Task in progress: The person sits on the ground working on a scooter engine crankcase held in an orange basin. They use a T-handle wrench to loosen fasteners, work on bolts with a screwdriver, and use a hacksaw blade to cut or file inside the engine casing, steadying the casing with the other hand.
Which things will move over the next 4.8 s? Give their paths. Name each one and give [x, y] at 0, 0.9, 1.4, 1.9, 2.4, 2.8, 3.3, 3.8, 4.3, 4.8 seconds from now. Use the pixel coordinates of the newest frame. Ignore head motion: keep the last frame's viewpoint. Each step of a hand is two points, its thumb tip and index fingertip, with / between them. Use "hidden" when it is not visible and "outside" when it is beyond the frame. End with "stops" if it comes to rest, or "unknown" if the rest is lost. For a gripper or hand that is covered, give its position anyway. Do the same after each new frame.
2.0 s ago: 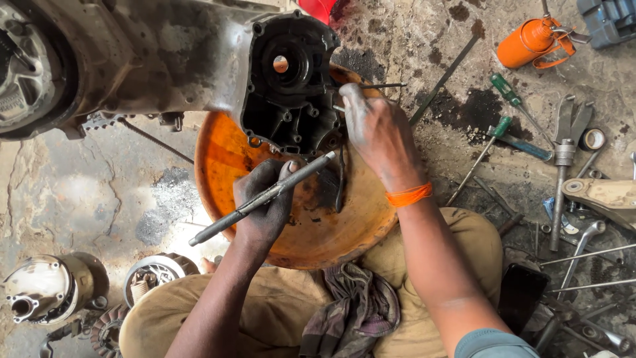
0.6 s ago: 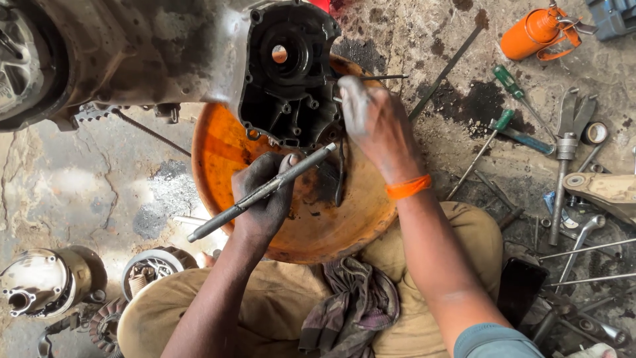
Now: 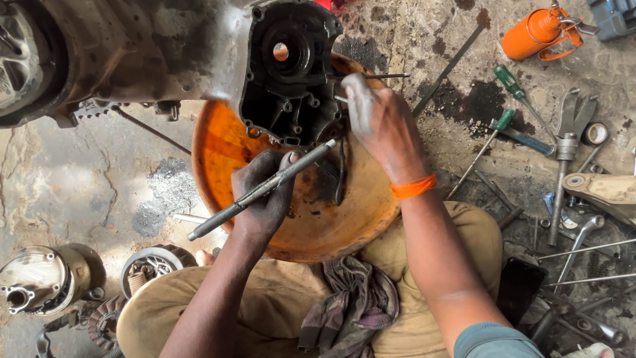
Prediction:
metal T-handle socket wrench: [263, 189] [266, 194] [267, 195] [286, 194] [456, 169] [524, 163] [515, 167] [522, 169] [509, 160] [513, 157]
left hand: [296, 156]/[293, 175] [297, 159]/[292, 182] [299, 161]/[289, 185] [306, 163]/[306, 183] [477, 146]/[450, 141] [560, 165]/[522, 129] [529, 130]/[503, 123] [540, 136]/[504, 137] [529, 127]/[494, 135] [526, 131]/[493, 133]
right hand: [349, 97]/[345, 90] [344, 95]/[364, 115] [340, 99]/[363, 118] [353, 98]/[371, 106] [493, 200]/[492, 164] [548, 189]/[569, 159] [547, 192]/[544, 182] [573, 202]/[574, 171] unknown

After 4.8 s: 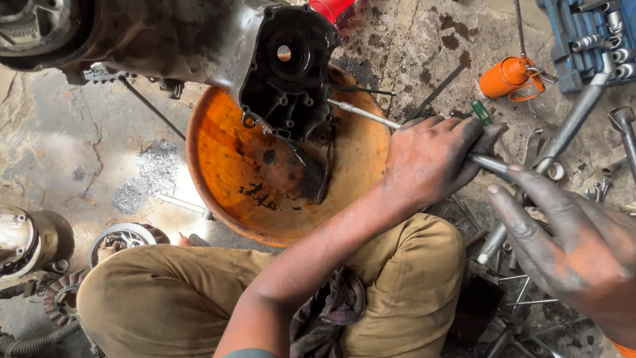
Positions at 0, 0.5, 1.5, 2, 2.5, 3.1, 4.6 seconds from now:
metal T-handle socket wrench: [482, 162] [482, 166] [474, 160] [478, 181] [479, 177] [481, 115] [504, 129]
left hand: [495, 139]/[467, 140] [497, 137]/[470, 143] [486, 127]/[463, 129] [461, 174]/[454, 159] [430, 169]/[447, 135] [276, 88]/[276, 69] [279, 144]/[262, 126]
right hand: [514, 220]/[506, 189] [533, 210]/[517, 187] unknown

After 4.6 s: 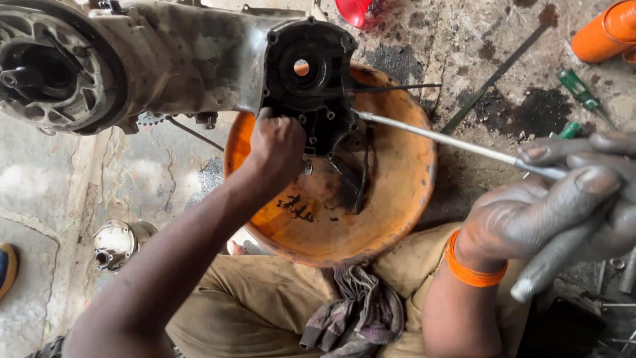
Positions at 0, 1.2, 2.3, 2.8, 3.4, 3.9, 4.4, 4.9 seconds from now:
metal T-handle socket wrench: [527, 165] [530, 187] [500, 177] [483, 160] [496, 148] [504, 122] [491, 123] [499, 129]
left hand: [302, 163]/[286, 146] [297, 140]/[290, 122] [363, 136]/[381, 99] [367, 125]/[371, 92] [373, 126]/[387, 85] [364, 128]/[375, 97] [363, 127]/[372, 101] [367, 122]/[367, 105]
right hand: [603, 178]/[576, 166] [624, 162]/[534, 192] [572, 174]/[529, 145] [464, 133]/[502, 112] [478, 148]/[507, 125] [480, 130]/[531, 109] [482, 138]/[515, 111] [482, 136]/[522, 107]

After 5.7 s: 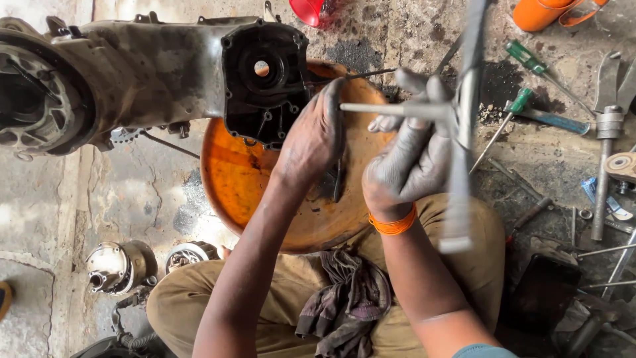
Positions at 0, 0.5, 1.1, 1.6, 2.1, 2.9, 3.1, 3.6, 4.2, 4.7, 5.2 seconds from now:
metal T-handle socket wrench: [422, 110] [430, 115] [428, 110] [416, 136] [434, 127] [431, 138] [360, 150] [212, 210] [215, 159] [204, 160] [211, 163]
left hand: [336, 115]/[334, 84] [342, 116]/[340, 81] [355, 121]/[344, 95] [357, 121]/[349, 103] [358, 125]/[356, 105] [368, 113]/[353, 105] [349, 103]/[333, 99] [231, 126]/[229, 148] [225, 150]/[229, 159] [201, 153]/[197, 147] [205, 155]/[192, 148]
right hand: [422, 117]/[435, 89] [427, 124]/[474, 93] [411, 119]/[443, 88] [392, 130]/[431, 113] [406, 122]/[433, 110] [424, 146]/[445, 120] [387, 91]/[388, 76] [332, 115]/[334, 112] [366, 149]/[365, 146] [367, 173]/[376, 165] [349, 178]/[368, 158]

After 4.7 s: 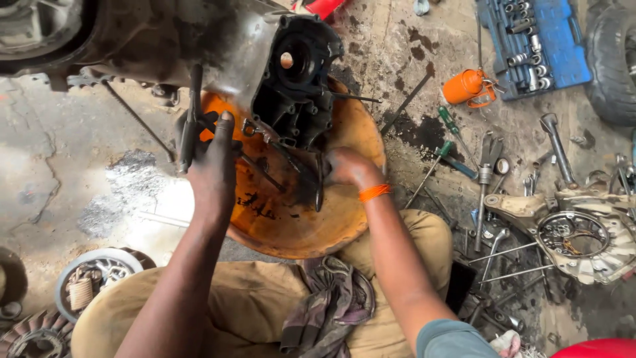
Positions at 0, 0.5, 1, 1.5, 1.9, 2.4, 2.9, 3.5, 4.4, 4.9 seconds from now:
hacksaw blade: [405, 103] [405, 103] [405, 103] [405, 103] [405, 103] [405, 103] [405, 103] [405, 103] [422, 99] [444, 77]
long steel bolt: hidden hidden hidden [341, 59] [341, 50] [333, 48] [333, 46] [340, 128] hidden hidden
left hand: [227, 113]/[209, 107] [224, 116]/[191, 108] [240, 113]/[234, 105] [265, 120]/[248, 93] [270, 120]/[252, 87] [273, 123]/[253, 86] [274, 123]/[254, 85] [276, 124]/[254, 86] [273, 118]/[251, 82] [277, 121]/[255, 83]
right hand: [331, 176]/[339, 170] [318, 178]/[336, 162] [342, 159]/[342, 152] [358, 58]/[357, 46] [353, 56]/[360, 50] [345, 57]/[348, 46] [348, 52]/[349, 46] [354, 127]/[348, 117] [404, 113]/[427, 108] [443, 82]/[445, 83]

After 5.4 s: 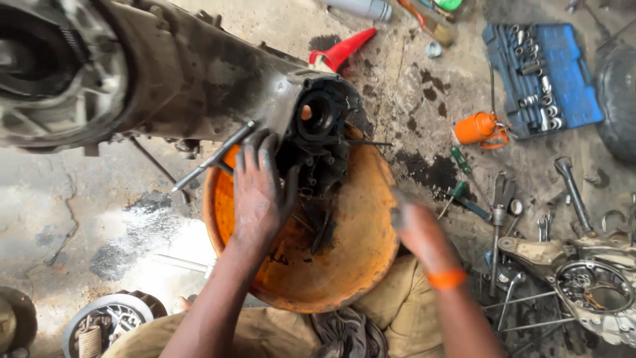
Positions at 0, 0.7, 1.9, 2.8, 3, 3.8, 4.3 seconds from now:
hacksaw blade: [391, 189] [467, 172] [439, 143] [474, 117] [483, 114] [366, 124] hidden
right hand: [414, 205]/[415, 178] [459, 196]/[455, 201] [354, 126]/[345, 114] [344, 118]/[336, 110] [343, 114]/[340, 108] [349, 124]/[342, 113] [341, 112]/[340, 99]

